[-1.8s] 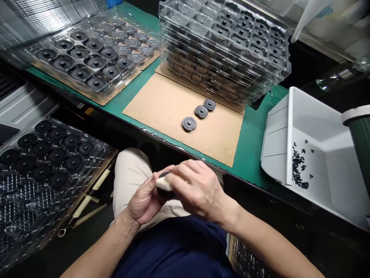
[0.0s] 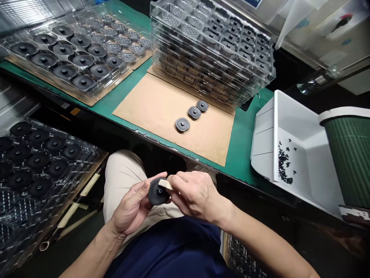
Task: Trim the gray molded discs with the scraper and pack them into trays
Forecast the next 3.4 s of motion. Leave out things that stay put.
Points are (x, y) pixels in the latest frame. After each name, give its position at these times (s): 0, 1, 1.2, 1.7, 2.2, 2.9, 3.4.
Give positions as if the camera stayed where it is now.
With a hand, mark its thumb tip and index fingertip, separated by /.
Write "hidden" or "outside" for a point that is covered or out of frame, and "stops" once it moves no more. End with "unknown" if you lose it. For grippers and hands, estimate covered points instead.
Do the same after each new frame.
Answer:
cream scraper: (166, 185) (166, 180) (166, 180) (155, 186) (222, 133) stops
gray molded disc: (159, 192) (154, 179) (155, 183) (160, 198) (168, 183) (173, 183) (168, 182)
left hand: (152, 179)/(164, 174) (148, 187)/(145, 164) (146, 187)/(149, 167) (150, 193)/(160, 174) (172, 183)/(171, 166) (190, 183)/(179, 163) (174, 170)/(174, 168)
right hand: (169, 190)/(174, 190) (168, 185)/(177, 193) (169, 185)/(176, 188) (166, 180)/(163, 177) (220, 135)/(222, 143) stops

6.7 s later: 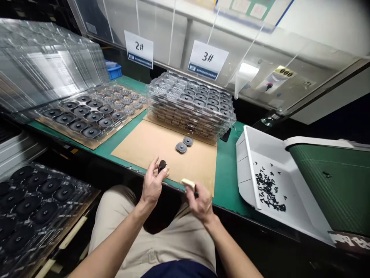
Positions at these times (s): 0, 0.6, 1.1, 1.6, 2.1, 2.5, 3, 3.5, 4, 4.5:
cream scraper: (188, 183) (169, 211) (165, 222) (169, 217) (167, 214) (165, 223) (162, 215) (166, 215) (161, 211) (156, 207)
gray molded disc: (162, 166) (158, 220) (153, 220) (151, 225) (151, 230) (151, 226) (157, 229) (156, 221) (150, 221) (143, 212)
left hand: (166, 167)/(161, 157) (156, 233)/(158, 204) (151, 229)/(151, 203) (142, 219)/(151, 204) (145, 215)/(156, 213) (145, 213)/(155, 208) (150, 213)/(158, 213) (149, 207)/(160, 205) (145, 207)/(156, 207) (135, 209)/(145, 196)
right hand: (188, 185)/(187, 185) (166, 210)/(169, 216) (167, 228)/(170, 236) (170, 226)/(173, 233) (170, 224)/(174, 232) (166, 227)/(171, 233) (167, 224)/(166, 224) (169, 219)/(169, 221) (164, 216)/(165, 218) (158, 212)/(159, 216)

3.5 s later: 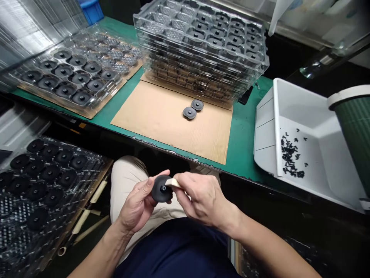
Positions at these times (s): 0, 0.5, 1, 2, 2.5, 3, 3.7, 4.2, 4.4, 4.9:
cream scraper: (173, 183) (167, 179) (162, 176) (154, 185) (158, 192) (147, 188) (158, 173) (145, 189) (186, 134) (205, 129)
gray molded disc: (162, 188) (157, 188) (150, 181) (144, 182) (148, 186) (150, 197) (144, 182) (152, 200) (153, 184) (161, 189)
left hand: (154, 176)/(166, 174) (150, 176)/(163, 175) (139, 178)/(149, 165) (133, 183)/(143, 164) (137, 181)/(150, 169) (142, 178)/(158, 177) (132, 184)/(139, 164) (139, 197)/(155, 174) (142, 178)/(157, 166) (171, 177)/(171, 180)
right hand: (177, 187)/(177, 188) (171, 184)/(172, 185) (164, 181)/(166, 184) (159, 189)/(162, 195) (166, 195)/(169, 199) (153, 195)/(159, 188) (161, 178)/(168, 184) (157, 182)/(150, 181) (186, 137)/(184, 135) (203, 131)/(203, 133)

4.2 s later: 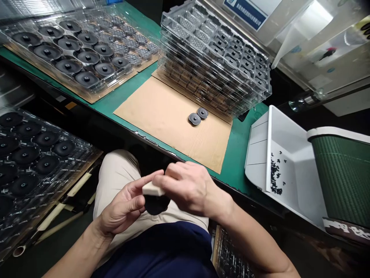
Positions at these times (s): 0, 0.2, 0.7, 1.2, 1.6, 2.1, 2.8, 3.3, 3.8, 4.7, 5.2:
cream scraper: (153, 189) (194, 139) (208, 138) (206, 139) (204, 138) (205, 136) (206, 135) (196, 148) (197, 165) (200, 182) (196, 185)
gray molded disc: (157, 201) (159, 185) (161, 191) (145, 150) (86, 50) (128, 49) (134, 53) stops
gray molded disc: (194, 119) (194, 119) (194, 119) (194, 119) (194, 119) (194, 119) (196, 116) (198, 138) (187, 162) (177, 184) (174, 185)
left hand: (146, 197)/(160, 174) (150, 177)/(164, 167) (175, 179)/(172, 182) (147, 138)/(147, 139) (79, 39)/(72, 37) (127, 37)/(121, 37) (199, 118)/(198, 111) (200, 136)/(190, 139) (191, 169)/(182, 169) (176, 192)/(178, 164) (169, 177)/(174, 166)
right hand: (166, 183)/(158, 181) (195, 143)/(191, 140) (207, 139)/(205, 141) (207, 141)/(204, 139) (205, 141)/(201, 141) (206, 138)/(201, 137) (207, 137)/(204, 136) (200, 150)/(196, 153) (198, 164)/(192, 168) (202, 194)/(206, 203) (200, 195)/(207, 203)

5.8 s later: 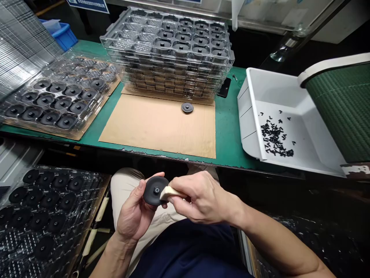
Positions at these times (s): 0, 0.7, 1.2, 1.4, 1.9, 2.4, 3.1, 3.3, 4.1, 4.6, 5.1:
cream scraper: (169, 192) (174, 186) (170, 189) (162, 189) (171, 184) (152, 198) (156, 187) (162, 174) (157, 181) (160, 189) (166, 187)
gray molded disc: (156, 191) (159, 187) (157, 187) (161, 201) (160, 190) (160, 204) (159, 196) (151, 177) (145, 178) (149, 183) (154, 185)
left hand: (147, 179)/(161, 175) (148, 179)/(161, 172) (144, 179)/(157, 172) (154, 184)/(165, 191) (150, 178)/(165, 177) (150, 180)/(167, 189) (151, 176)/(166, 186) (137, 175)/(148, 165) (141, 186)/(137, 165) (140, 184)/(145, 168) (144, 183)/(152, 169)
right hand: (173, 192)/(180, 197) (175, 188)/(185, 195) (173, 191)/(182, 196) (170, 193)/(174, 193) (174, 187)/(179, 191) (164, 193)/(158, 191) (163, 187)/(165, 185) (164, 180)/(169, 182) (161, 186)/(168, 191) (165, 189)/(172, 193) (171, 190)/(178, 195)

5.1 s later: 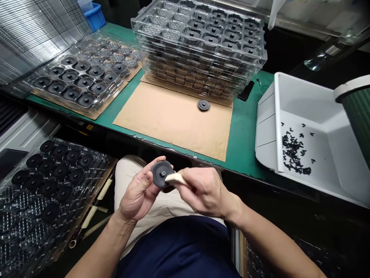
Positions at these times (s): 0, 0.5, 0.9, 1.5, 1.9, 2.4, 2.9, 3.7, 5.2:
cream scraper: (175, 178) (178, 181) (177, 176) (159, 187) (169, 171) (193, 142) (197, 137) (196, 137) (166, 105)
gray molded disc: (162, 174) (163, 180) (166, 182) (166, 195) (164, 169) (158, 171) (167, 165) (169, 163) hidden
left hand: (154, 170)/(162, 158) (155, 173)/(164, 164) (158, 174)/(168, 167) (159, 174)/(173, 175) (168, 185)/(161, 158) (157, 169)/(159, 152) (171, 163)/(165, 148) (165, 164)/(161, 161) unknown
right hand: (179, 182)/(186, 189) (181, 186)/(189, 191) (182, 181)/(188, 186) (169, 190)/(169, 184) (172, 180)/(180, 185) (194, 143)/(198, 149) (197, 139)/(199, 143) (197, 140)/(199, 143) (166, 107)/(166, 110)

